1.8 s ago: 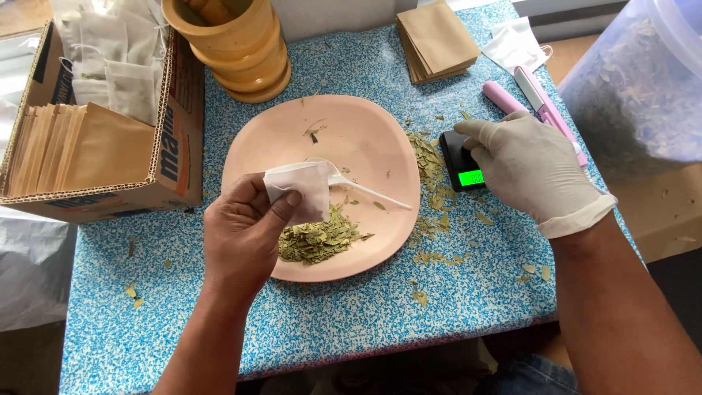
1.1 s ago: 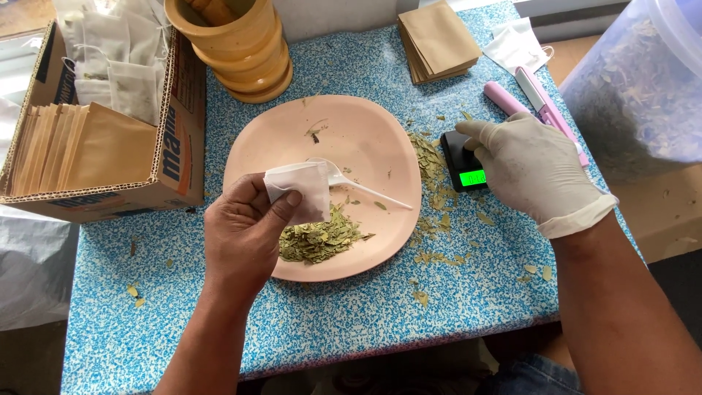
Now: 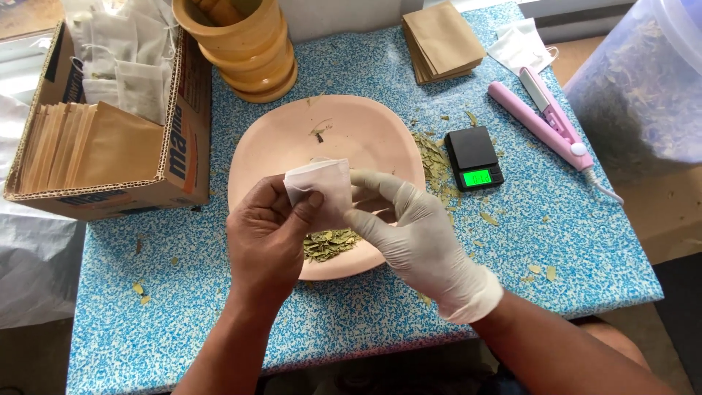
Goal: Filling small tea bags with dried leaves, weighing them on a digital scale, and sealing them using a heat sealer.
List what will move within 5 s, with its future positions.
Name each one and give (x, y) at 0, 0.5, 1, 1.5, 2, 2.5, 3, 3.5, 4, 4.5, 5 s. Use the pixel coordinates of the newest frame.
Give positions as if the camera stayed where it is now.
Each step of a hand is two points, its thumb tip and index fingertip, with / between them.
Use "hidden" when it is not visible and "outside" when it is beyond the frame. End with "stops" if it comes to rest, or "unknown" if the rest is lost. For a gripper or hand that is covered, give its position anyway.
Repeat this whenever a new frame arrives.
white tea bag with dried leaves: (320, 194) (329, 196) (343, 194) (338, 198) (330, 206) (329, 206) (324, 214) (342, 194) (476, 113) (473, 127) (475, 132)
left hand: (320, 198)/(317, 178) (328, 203)/(324, 181) (338, 211)/(326, 178) (308, 193)/(301, 165) (329, 207)/(319, 180) (288, 188)/(297, 169) (334, 216)/(321, 183) (281, 194)/(289, 160) (299, 195)/(296, 166) (303, 197)/(298, 168) (305, 197)/(299, 166)
right hand: (341, 214)/(333, 183) (351, 211)/(349, 175) (367, 206)/(367, 172) (361, 208)/(358, 173) (355, 217)/(350, 183) (355, 214)/(351, 179) (350, 224)/(343, 187) (368, 208)/(365, 170) (494, 126)/(498, 94) (490, 141)/(490, 115) (498, 142)/(498, 117)

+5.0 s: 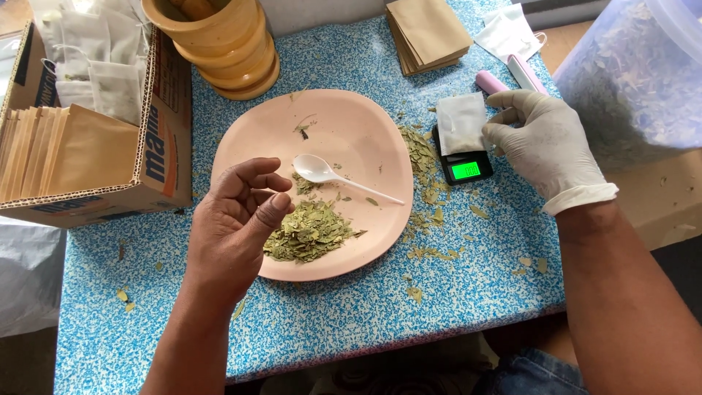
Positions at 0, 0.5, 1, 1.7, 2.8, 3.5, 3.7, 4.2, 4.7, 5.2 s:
white tea bag with dried leaves: (462, 123) (462, 124) (462, 124) (462, 124) (458, 124) (406, 141) (365, 180) (332, 202) (327, 209) (322, 218)
left hand: (285, 198)/(279, 164) (285, 197)/(280, 166) (287, 198)/(282, 166) (288, 197)/(283, 167) (288, 198)/(283, 167) (304, 205)/(299, 173) (306, 206)/(302, 175) (319, 220)/(302, 179) (310, 214)/(310, 200) (305, 212)/(298, 203)
right hand: (486, 133)/(485, 107) (499, 113)/(496, 96) (501, 108)/(496, 94) (499, 108)/(496, 94) (475, 118)/(483, 95) (431, 139)/(430, 99) (394, 182)/(382, 137) (363, 206)/(355, 166) (351, 217)/(341, 180) (350, 220)/(337, 189)

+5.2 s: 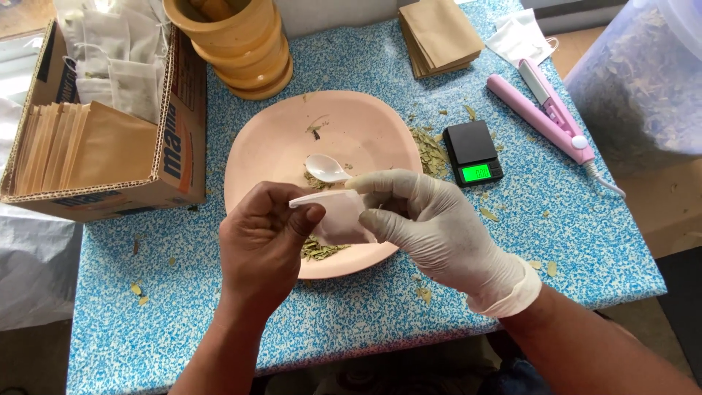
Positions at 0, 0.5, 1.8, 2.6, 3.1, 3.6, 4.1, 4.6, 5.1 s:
white tea bag with dried leaves: (336, 216) (296, 198) (294, 197) (294, 199) (295, 198) (301, 197) (322, 209) (326, 196) (382, 148)
left hand: (320, 210)/(313, 201) (279, 192)/(260, 175) (280, 192)/(261, 178) (281, 194)/(262, 177) (282, 193)/(264, 178) (289, 193)/(269, 178) (310, 203)/(293, 194) (333, 216)/(304, 176) (330, 210)/(323, 177)
right hand: (363, 218)/(351, 188) (489, 137)/(466, 110) (487, 132)/(468, 115) (499, 162)/(492, 119) (498, 163)/(491, 122) (492, 130)/(489, 103) (334, 230)/(322, 195) (341, 229)/(334, 194) (400, 182)/(395, 137)

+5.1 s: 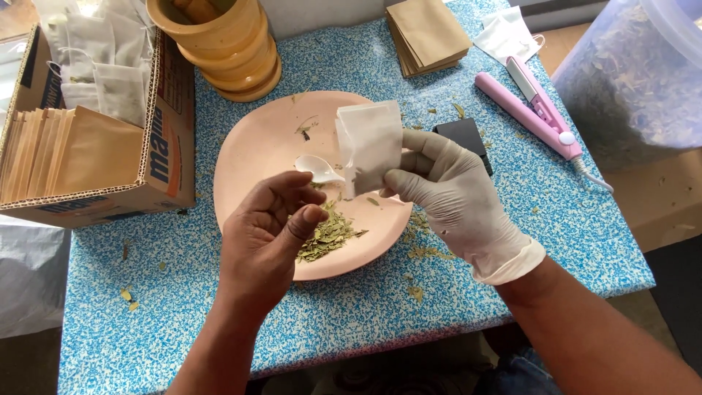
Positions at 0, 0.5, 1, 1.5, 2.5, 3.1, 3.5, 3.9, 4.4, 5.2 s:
white tea bag with dried leaves: (370, 148) (384, 148) (335, 198) (333, 202) (448, 106) (461, 121) (460, 126) stops
left hand: (317, 212)/(311, 179) (328, 198)/(333, 175) (325, 200)/(317, 178) (320, 198)/(315, 186) (296, 196)/(295, 175) (302, 198)/(300, 175) stops
right hand: (388, 182)/(382, 137) (405, 182)/(397, 144) (352, 226)/(339, 190) (356, 213)/(350, 190) (469, 131)/(468, 115) (479, 134)/(480, 124) (480, 138)/(480, 124) (490, 126)/(486, 125) (504, 108)/(498, 117) (503, 108)/(499, 116)

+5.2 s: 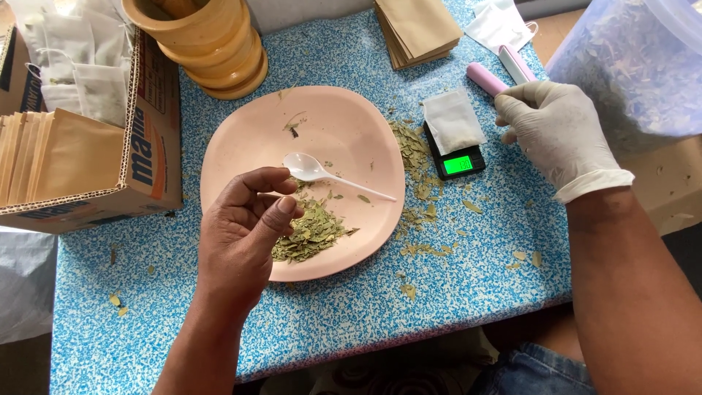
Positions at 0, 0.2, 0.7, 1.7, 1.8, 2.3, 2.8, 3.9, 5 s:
white tea bag with dried leaves: (453, 121) (453, 121) (453, 121) (453, 121) (453, 121) (453, 121) (453, 121) (329, 247) (271, 180)
pink heat sealer: (509, 75) (509, 75) (509, 75) (509, 75) (509, 75) (509, 75) (509, 75) (509, 75) (518, 89)
left hand: (292, 200)/(289, 176) (291, 200)/(289, 176) (291, 200)/(288, 175) (292, 200)/(289, 176) (292, 200)/(290, 176) (290, 199)/(289, 176) (290, 200)/(289, 177) (302, 215)/(325, 196) (258, 195)/(244, 189)
right hand: (495, 99)/(491, 108) (495, 99)/(490, 105) (496, 100)/(490, 108) (491, 110)/(486, 109) (492, 110)/(485, 109) (492, 109)/(485, 110) (469, 115)/(473, 105) (335, 224)/(326, 216) (502, 111)/(530, 74)

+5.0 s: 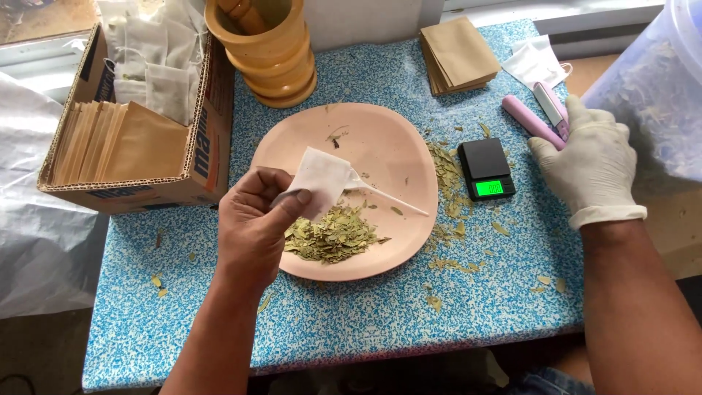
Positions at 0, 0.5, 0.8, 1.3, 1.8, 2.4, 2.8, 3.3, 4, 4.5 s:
white tea bag with dried leaves: (319, 183) (313, 181) (329, 194) (348, 216) (348, 219) (349, 219) (348, 219) (350, 197) (354, 188) (354, 190)
pink heat sealer: (551, 123) (544, 101) (399, 191) (388, 207) (387, 206) (388, 205) (384, 204) (387, 189) (391, 181) (388, 183)
left hand: (308, 196)/(296, 189) (300, 191)/(302, 170) (312, 205)/(320, 185) (334, 212)/(340, 193) (337, 213)/(342, 189) (338, 213)/(342, 188) (339, 212)/(343, 189) (314, 203)/(313, 180) (290, 189)/(292, 170) (272, 202)/(272, 188)
right hand: (533, 142)/(562, 110) (536, 130)/(549, 80) (388, 220)/(368, 131) (387, 233)/(382, 176) (385, 229)/(382, 176) (385, 227)/(384, 179) (382, 223)/(384, 178) (386, 204)/(393, 167) (385, 197)/(393, 161) (388, 198)/(393, 162)

